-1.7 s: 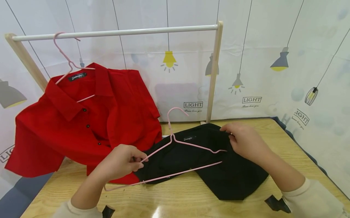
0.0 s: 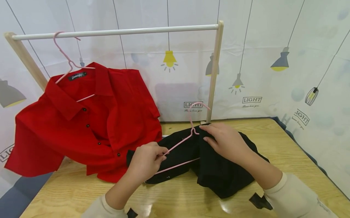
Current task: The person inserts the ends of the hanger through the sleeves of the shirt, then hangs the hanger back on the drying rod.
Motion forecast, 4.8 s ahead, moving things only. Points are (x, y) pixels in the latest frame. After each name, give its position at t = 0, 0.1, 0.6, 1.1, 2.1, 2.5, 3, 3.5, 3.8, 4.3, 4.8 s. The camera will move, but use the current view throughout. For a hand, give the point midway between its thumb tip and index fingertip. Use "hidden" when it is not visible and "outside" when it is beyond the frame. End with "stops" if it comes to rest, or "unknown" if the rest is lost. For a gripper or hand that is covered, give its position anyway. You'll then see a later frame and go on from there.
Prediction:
pink wire hanger: (193, 131) (194, 131) (197, 132) (199, 133) (205, 132) (205, 129) (205, 124) (203, 124) (207, 122) (200, 129) (194, 132)
black button-up shirt: (211, 160) (210, 160) (209, 161) (208, 161) (205, 160) (205, 158) (203, 157) (199, 155) (200, 154) (202, 158) (201, 160)
left hand: (168, 154) (168, 153) (170, 153) (165, 151) (141, 151) (135, 150) (154, 156) (174, 166) (173, 165) (166, 144) (163, 144)
right hand: (201, 132) (201, 132) (200, 134) (201, 135) (206, 134) (205, 132) (207, 128) (205, 127) (208, 125) (202, 129) (199, 134)

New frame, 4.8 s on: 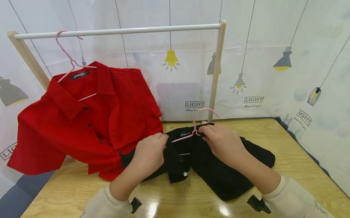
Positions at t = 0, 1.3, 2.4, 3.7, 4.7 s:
pink wire hanger: (195, 131) (176, 121) (132, 102) (111, 85) (126, 51)
black button-up shirt: (202, 160) (197, 155) (172, 145) (157, 130) (156, 110)
left hand: (164, 144) (143, 134) (111, 129) (98, 118) (106, 85)
right hand: (201, 134) (200, 125) (222, 115) (210, 94) (209, 96)

